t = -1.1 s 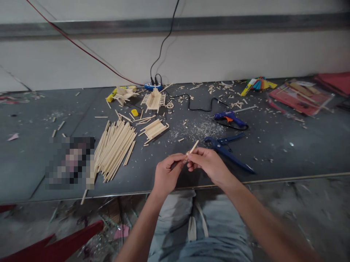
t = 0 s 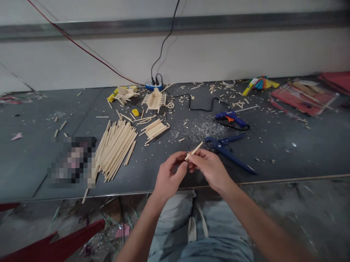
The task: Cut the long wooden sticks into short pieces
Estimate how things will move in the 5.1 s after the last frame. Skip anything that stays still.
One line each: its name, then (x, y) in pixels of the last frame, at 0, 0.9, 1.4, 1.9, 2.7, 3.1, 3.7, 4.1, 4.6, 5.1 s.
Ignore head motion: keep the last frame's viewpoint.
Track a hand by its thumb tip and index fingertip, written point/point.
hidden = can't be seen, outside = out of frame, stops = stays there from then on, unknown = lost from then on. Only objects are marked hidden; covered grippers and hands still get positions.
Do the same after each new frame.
blue cutting pliers: (225, 148) (225, 148) (225, 148) (225, 148) (222, 144) (216, 145) (211, 151) (207, 152) stops
wooden stick: (195, 150) (193, 151) (195, 151) (193, 153) (186, 135) (189, 128) (196, 132) (196, 134) (195, 136) (199, 137)
short wooden stick piece: (188, 155) (187, 155) (188, 156) (187, 157) (181, 138) (183, 133) (189, 136) (190, 138) (188, 140) (191, 141)
left hand: (186, 163)/(188, 155) (187, 162)/(191, 168) (187, 159)/(192, 166) (186, 159)/(187, 168) (180, 142)/(183, 149) (182, 136)/(185, 144) (188, 141)/(191, 144) (189, 144)/(191, 147) (188, 146)/(190, 150) (188, 147)/(192, 143)
right hand: (190, 157)/(187, 158) (189, 157)/(188, 159) (189, 157)/(187, 159) (207, 151)/(203, 149) (233, 151)/(224, 137) (224, 155)/(210, 142) (217, 161)/(203, 145) (212, 162)/(203, 152) (209, 164)/(202, 154) (210, 167)/(203, 154)

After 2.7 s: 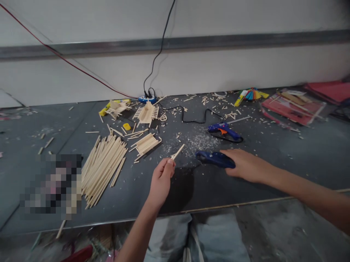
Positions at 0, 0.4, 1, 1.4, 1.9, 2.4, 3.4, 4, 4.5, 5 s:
blue cutting pliers: (218, 159) (210, 162) (204, 170) (201, 170) (198, 171) (200, 171) (200, 169) (201, 160) (209, 153) (213, 151)
wooden stick: (178, 152) (179, 146) (187, 149) (188, 151) (187, 154) (192, 155) (190, 152) (182, 155) (181, 158) (186, 166)
short wooden stick piece: (172, 156) (174, 151) (181, 155) (181, 156) (180, 158) (183, 159) hidden hidden (179, 159) (184, 165)
left hand: (171, 161)/(175, 168) (173, 155)/(176, 164) (179, 160)/(183, 163) (180, 163)/(183, 166) (180, 166)/(182, 169) (180, 167)/(184, 161) (180, 164)/(183, 159) (181, 162)/(183, 161) (180, 162)/(181, 170) (184, 169)/(189, 174)
right hand: (228, 167)/(219, 152) (218, 175)/(203, 159) (210, 183)/(196, 164) (206, 184)/(195, 171) (203, 185)/(195, 173) (203, 190)/(196, 173) (202, 184)/(199, 182) (202, 175)/(203, 179) (209, 165)/(211, 149) (192, 171)/(188, 163)

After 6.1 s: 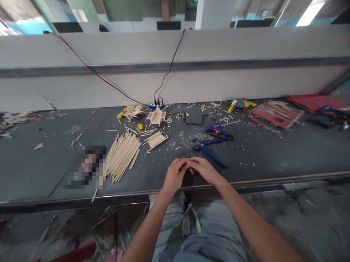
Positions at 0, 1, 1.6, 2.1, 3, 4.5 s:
wooden stick: hidden (188, 164) (189, 163) (188, 162) (188, 166) (185, 157)
short wooden stick piece: hidden (187, 164) (188, 163) (187, 164) (187, 166) (153, 151)
left hand: (187, 166)/(191, 161) (188, 167)/(190, 164) (188, 167)/(190, 162) (186, 166)/(189, 160) (186, 171)/(188, 163) (151, 154)/(153, 151)

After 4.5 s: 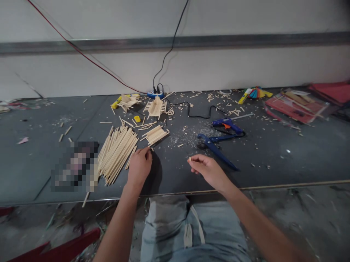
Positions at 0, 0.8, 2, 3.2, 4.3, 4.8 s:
blue cutting pliers: (214, 146) (214, 146) (215, 145) (206, 160) stops
wooden stick: (189, 159) (193, 164) (181, 156) (181, 159) stops
left hand: (149, 152)/(151, 149) (190, 172)/(194, 168) (181, 158)/(185, 160) (187, 161)/(191, 168) (186, 160)/(190, 165) (188, 163)/(190, 166)
right hand: (190, 162)/(188, 162) (194, 168)/(193, 169) (217, 156)/(216, 135) (215, 169)/(205, 154) stops

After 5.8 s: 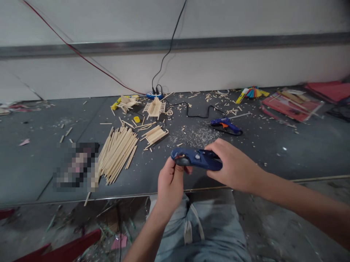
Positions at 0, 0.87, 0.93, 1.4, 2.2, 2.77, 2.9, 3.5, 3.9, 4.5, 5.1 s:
blue cutting pliers: (203, 159) (203, 160) (203, 160) (202, 159) (202, 152) (204, 142) (205, 144) (202, 148) (200, 148) (199, 149) (201, 152)
wooden stick: (179, 158) (178, 160) (178, 160) (181, 156) (185, 146) (188, 143) (188, 143) (184, 144) (180, 146) (181, 146) (181, 150)
left hand: (183, 162)/(189, 169) (184, 161)/(187, 167) (184, 161)/(187, 168) (185, 158)/(188, 166) (189, 147)/(192, 154) (189, 145)/(193, 148) (188, 145)/(192, 149) (186, 146)/(189, 153) (183, 146)/(186, 154) (180, 149)/(184, 152) (182, 153)/(186, 154)
right hand: (213, 168)/(206, 155) (210, 168)/(206, 159) (211, 169)/(207, 160) (209, 167)/(206, 161) (208, 157)/(208, 155) (206, 149)/(206, 146) (207, 151)/(203, 142) (206, 154)/(204, 147) (205, 153)/(205, 149) (202, 156)/(199, 147) (206, 158)/(202, 150)

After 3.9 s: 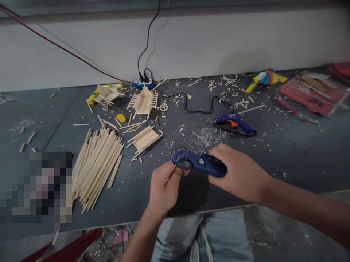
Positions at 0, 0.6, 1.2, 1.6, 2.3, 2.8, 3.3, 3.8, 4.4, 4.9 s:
blue cutting pliers: (207, 164) (205, 167) (209, 172) (211, 171) (206, 175) (205, 178) (204, 179) (199, 171) (224, 155) (238, 154)
wooden stick: (179, 164) (180, 165) (181, 171) (180, 173) (179, 175) (178, 179) (177, 179) (169, 178) (171, 168) hidden
left hand: (183, 166)/(187, 177) (180, 171)/(185, 173) (183, 177)/(187, 177) (184, 176)/(184, 184) (180, 178)/(181, 183) (179, 184)/(180, 190) (176, 185)/(180, 189) (178, 180)/(180, 185) (170, 173)/(172, 169) (146, 166)/(142, 163)
right hand: (214, 172)/(214, 166) (211, 178)/(205, 163) (216, 183)/(210, 169) (220, 181)/(213, 169) (215, 183)/(205, 163) (215, 185)/(204, 166) (214, 189)/(205, 173) (208, 177)/(208, 170) (222, 165)/(224, 147) (234, 163)/(243, 145)

